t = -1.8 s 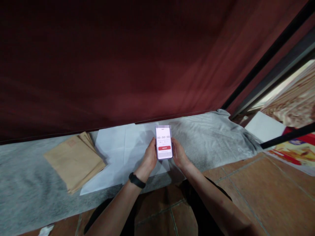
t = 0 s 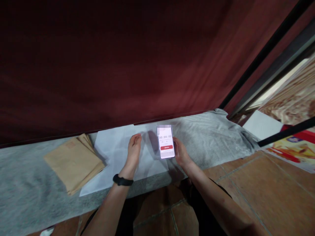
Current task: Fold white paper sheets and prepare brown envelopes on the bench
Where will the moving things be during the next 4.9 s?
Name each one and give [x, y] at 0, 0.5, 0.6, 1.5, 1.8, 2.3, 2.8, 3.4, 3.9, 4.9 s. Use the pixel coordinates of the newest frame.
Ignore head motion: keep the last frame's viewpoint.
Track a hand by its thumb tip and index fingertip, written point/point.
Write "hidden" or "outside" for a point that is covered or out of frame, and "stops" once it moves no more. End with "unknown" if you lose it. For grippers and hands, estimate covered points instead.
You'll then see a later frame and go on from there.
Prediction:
smartphone in lilac case: [166, 143] [169, 143] [170, 142] [183, 137] [188, 134] [202, 134] [206, 138] stops
white paper sheet: [146, 151] [146, 151] [146, 151] [144, 149] [146, 148] [151, 146] [155, 144] [157, 146] [154, 147] [160, 144]
left hand: [140, 137]/[141, 136] [135, 147]/[125, 141] [134, 149]/[125, 142] [133, 146]/[121, 140] unknown
right hand: [172, 138]/[168, 140] [175, 137]/[170, 140] [175, 138]/[171, 140] [188, 134]/[184, 135] [193, 131]/[190, 133] [206, 133]/[203, 134] [210, 132]/[208, 137] [194, 137]/[190, 134] [166, 149]/[167, 145] [176, 143]/[176, 144]

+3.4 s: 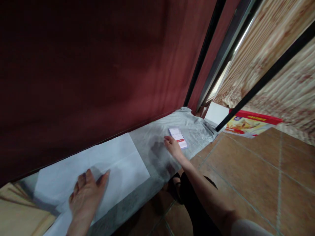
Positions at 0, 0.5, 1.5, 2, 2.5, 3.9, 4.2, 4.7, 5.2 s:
white paper sheet: [115, 172] [113, 173] [130, 161] [130, 164] [127, 166] [123, 166] [119, 172] stops
left hand: [106, 172]/[88, 171] [106, 176]/[98, 170] [114, 170]/[116, 173] [104, 179]/[111, 173] [105, 177]/[107, 175] [129, 177]/[117, 168] [134, 181]/[128, 167] [138, 188]/[133, 174] [141, 189]/[139, 175]
right hand: [166, 141]/[163, 138] [141, 162]/[142, 156] [150, 153]/[151, 153] [149, 154]/[151, 155] [151, 154]/[149, 156] [146, 159]/[145, 148] [140, 172]/[136, 159] [147, 172]/[142, 161] [147, 179]/[141, 168]

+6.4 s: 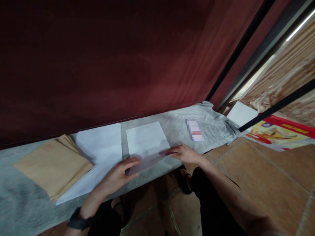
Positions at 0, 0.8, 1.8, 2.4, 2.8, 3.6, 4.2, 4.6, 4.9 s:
left hand: [138, 174]/[142, 164] [136, 151]/[136, 153] [135, 152]/[132, 150] [133, 151]/[128, 143] [133, 150]/[129, 142] [147, 148]/[140, 139] [145, 148]/[137, 140] [146, 147]/[141, 138] [151, 148]/[146, 139]
right hand: [170, 157]/[164, 156] [167, 139]/[168, 143] [164, 136]/[163, 137] [162, 134]/[163, 133] [147, 144]/[146, 135] [153, 141]/[152, 133] [162, 136]/[163, 133] [163, 139]/[162, 141] [165, 141]/[165, 142]

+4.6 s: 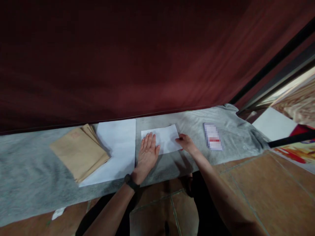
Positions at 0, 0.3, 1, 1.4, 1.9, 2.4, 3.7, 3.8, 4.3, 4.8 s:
white paper sheet: [161, 140] [161, 141] [160, 142] [160, 142] [163, 137] [174, 130] [159, 141] stops
left hand: [159, 146]/[155, 136] [163, 148]/[159, 137] [156, 148]/[153, 137] [155, 148]/[151, 138] [154, 144]/[147, 133] [162, 147]/[157, 131] [167, 152]/[165, 141] [165, 150]/[162, 140] [156, 146]/[152, 136] [151, 147]/[146, 136]
right hand: [176, 140]/[175, 142] [178, 142]/[178, 143] [167, 141]/[168, 132] [177, 138]/[179, 134] [178, 136]/[178, 137] [180, 133]/[180, 131] [178, 140]/[178, 132] [174, 138]/[174, 130] [162, 143]/[162, 134] [175, 137]/[178, 129]

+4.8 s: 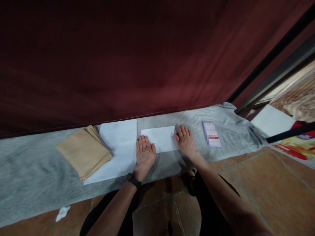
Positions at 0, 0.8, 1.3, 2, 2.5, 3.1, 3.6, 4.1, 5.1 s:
white paper sheet: [159, 140] [159, 139] [160, 139] [160, 145] [162, 147] [162, 145] [161, 142] [160, 139] [160, 137]
right hand: [175, 136]/[177, 127] [174, 139]/[176, 130] [175, 138]/[174, 137] [168, 159]/[162, 159] [171, 166]/[162, 164] [175, 162]/[167, 158] [175, 151]/[172, 151] [173, 141]/[172, 139] [170, 132]/[170, 128]

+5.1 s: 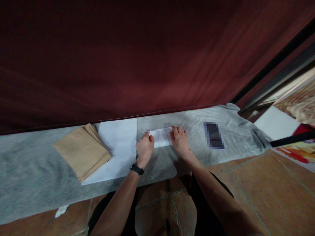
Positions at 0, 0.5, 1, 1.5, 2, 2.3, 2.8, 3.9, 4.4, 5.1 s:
white paper sheet: [161, 138] [161, 138] [160, 136] [162, 137] [162, 137] [162, 136] [164, 131] [161, 143] stops
left hand: [150, 137]/[148, 136] [150, 136]/[148, 134] [165, 140]/[162, 131] [159, 141]/[153, 132] [158, 141]/[152, 132] [158, 141]/[152, 132] [162, 138]/[162, 130] [151, 148]/[148, 139] [150, 148]/[150, 143] [161, 150]/[153, 139]
right hand: [171, 133]/[171, 128] [161, 143]/[160, 133] [164, 143]/[161, 134] [171, 137]/[171, 129] [172, 137]/[173, 135] [171, 136]/[172, 135] [178, 128]/[169, 129] [162, 147]/[159, 138] [165, 149]/[165, 138] [170, 147]/[170, 137]

